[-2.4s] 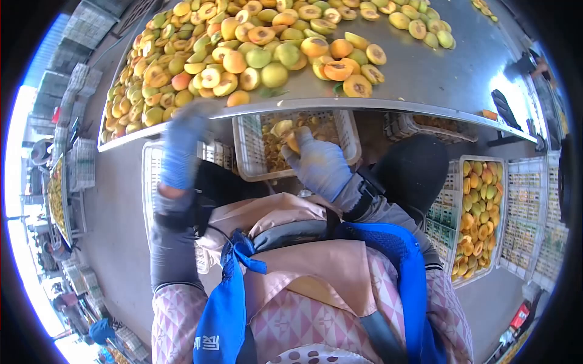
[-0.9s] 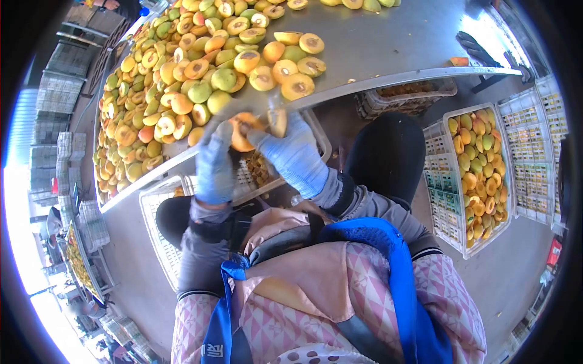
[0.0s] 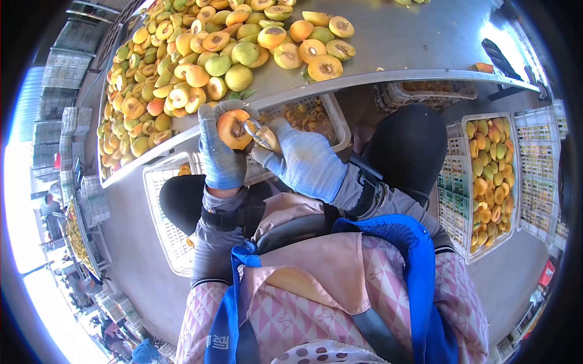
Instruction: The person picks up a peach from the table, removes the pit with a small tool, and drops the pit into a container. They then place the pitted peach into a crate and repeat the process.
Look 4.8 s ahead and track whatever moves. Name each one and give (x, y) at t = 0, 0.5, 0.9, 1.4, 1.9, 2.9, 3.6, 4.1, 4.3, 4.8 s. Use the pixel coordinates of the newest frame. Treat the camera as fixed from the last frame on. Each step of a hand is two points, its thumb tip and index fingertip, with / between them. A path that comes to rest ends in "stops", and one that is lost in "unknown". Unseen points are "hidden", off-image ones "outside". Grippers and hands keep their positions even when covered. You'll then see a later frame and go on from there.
small pitting tool: (262, 136) (263, 140) (264, 146) (268, 148) (267, 147) (269, 151) (269, 148) (268, 145) (272, 126) (269, 151)
orange peach half: (235, 129) (249, 130) (251, 134) (254, 134) (256, 132) (261, 134) (264, 131) (259, 128) (251, 129) (140, 215)
left hand: (250, 125)/(241, 115) (225, 113)/(254, 115) (241, 116)/(252, 114) (237, 105)/(264, 117) (246, 109)/(260, 112) (249, 103)/(273, 123) (247, 101)/(270, 120) (243, 102)/(269, 116) (224, 105)/(251, 105) (134, 204)/(135, 202)
right hand: (257, 156)/(275, 138) (258, 154)/(273, 140) (263, 162)/(274, 142) (258, 162)/(263, 149) (265, 163)/(276, 146) (256, 167)/(256, 163) (261, 170)/(265, 176) (260, 162)/(258, 147) (276, 136)/(264, 148) (269, 166)/(279, 143)

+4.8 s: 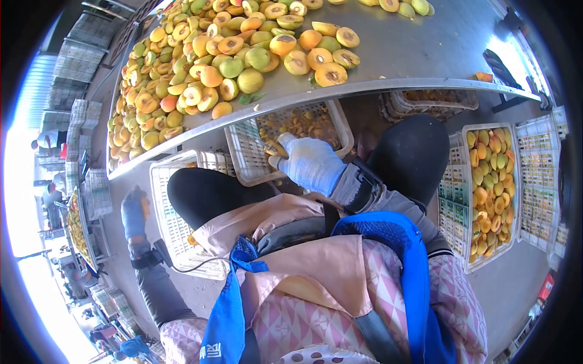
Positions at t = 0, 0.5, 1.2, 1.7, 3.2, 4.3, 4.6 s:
small pitting tool: (275, 148) (293, 125) (331, 91) (303, 102) (277, 121) (273, 146) (276, 144)
yellow-green peach half: (331, 75) (331, 75) (288, 93) (265, 115) (255, 121) (263, 138) (266, 135)
left hand: (141, 194)/(141, 193) (312, 82)/(311, 66) (288, 100)/(274, 88) (267, 129)/(255, 91) (231, 105)/(251, 95) (261, 113)/(273, 115) (252, 106)/(274, 114)
right hand: (274, 162)/(285, 142) (286, 143)/(297, 120) (312, 104)/(317, 86) (286, 121)/(285, 100) (273, 131)/(283, 125) (273, 162)/(279, 148) (267, 163)/(264, 158)

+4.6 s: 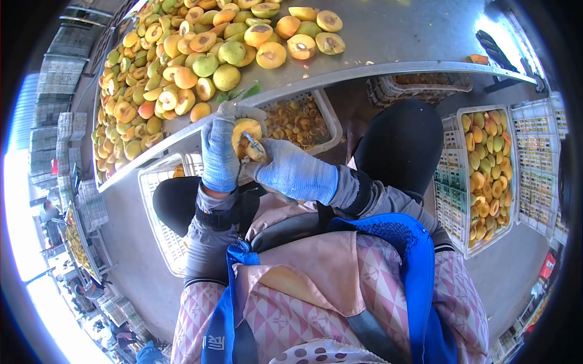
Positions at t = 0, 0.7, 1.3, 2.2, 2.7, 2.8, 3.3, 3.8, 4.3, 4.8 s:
small pitting tool: (255, 148) (249, 143) (259, 141) (267, 129) (259, 130) (262, 122) (303, 72) (258, 115) (251, 126) (256, 128)
yellow-green peach half: (245, 137) (244, 130) (255, 129) (192, 138) hidden hidden hidden hidden hidden hidden
yellow peach half: (271, 55) (271, 55) (271, 55) (271, 55) (271, 55) (271, 55) (269, 69) (239, 128) (232, 124) (242, 118)
left hand: (224, 110)/(251, 115) (236, 115)/(237, 111) (245, 110)/(256, 110) (189, 138)/(189, 115) (163, 129)/(159, 122) (219, 78)/(214, 77) (276, 71)/(265, 58) (211, 100)/(240, 96) (194, 104)/(231, 100) (236, 103)/(240, 97)
right hand: (247, 171)/(244, 164) (255, 165)/(257, 140) (258, 159)/(254, 142) (265, 137)/(278, 125) (261, 145)/(275, 131) (262, 138)/(276, 122) (298, 90)/(308, 79) (253, 131)/(251, 103) (253, 146)/(265, 123) (254, 150)/(267, 134)

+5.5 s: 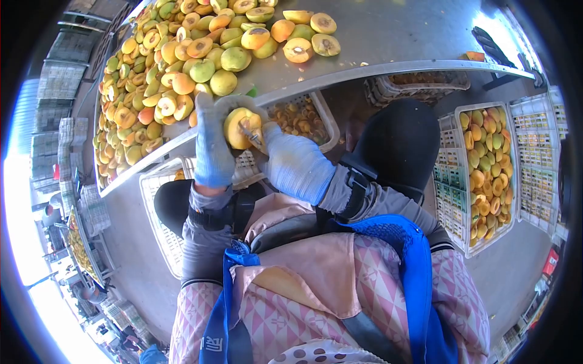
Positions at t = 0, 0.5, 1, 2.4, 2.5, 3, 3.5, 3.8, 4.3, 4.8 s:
small pitting tool: (254, 136) (253, 147) (257, 149) (257, 151) (259, 150) (258, 150) (261, 147) (261, 150) (258, 145) (256, 144)
yellow peach half: (241, 128) (243, 135) (247, 134) (252, 135) (254, 132) (255, 131) (252, 134) (250, 138) (252, 133) (245, 132)
left hand: (209, 99)/(252, 108) (223, 106)/(246, 116) (225, 105)/(247, 113) (243, 105)/(263, 118) (240, 101)/(263, 114) (235, 98)/(264, 114) (242, 100)/(263, 117) (243, 105)/(265, 125) (240, 111)/(256, 113) (234, 114)/(240, 112)
right hand: (262, 160)/(268, 137) (262, 163)/(264, 145) (255, 169)/(260, 148) (262, 169)/(268, 152) (258, 170)/(263, 148) (263, 171)/(266, 150) (252, 167)/(254, 172) (255, 171)/(260, 182) (254, 156)/(262, 173) (266, 160)/(259, 130)

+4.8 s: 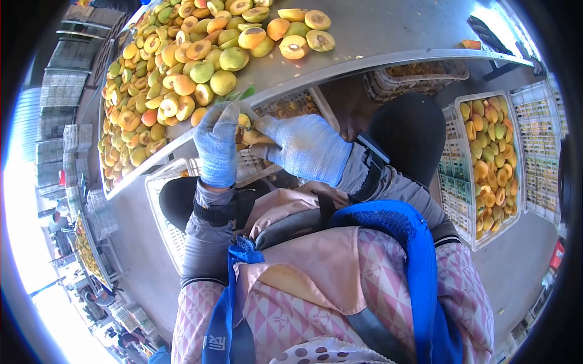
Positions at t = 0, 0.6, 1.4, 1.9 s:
small pitting tool: (254, 137) (252, 142) (262, 120) (265, 125)
yellow peach half: (242, 126) (244, 132) (243, 131) (150, 188)
left hand: (232, 110)/(238, 108) (230, 115)/(242, 115) (218, 108)/(241, 106) (143, 181)/(146, 171)
right hand: (264, 153)/(257, 125) (253, 152)/(255, 143) (265, 127)/(267, 116) (263, 136)/(279, 122)

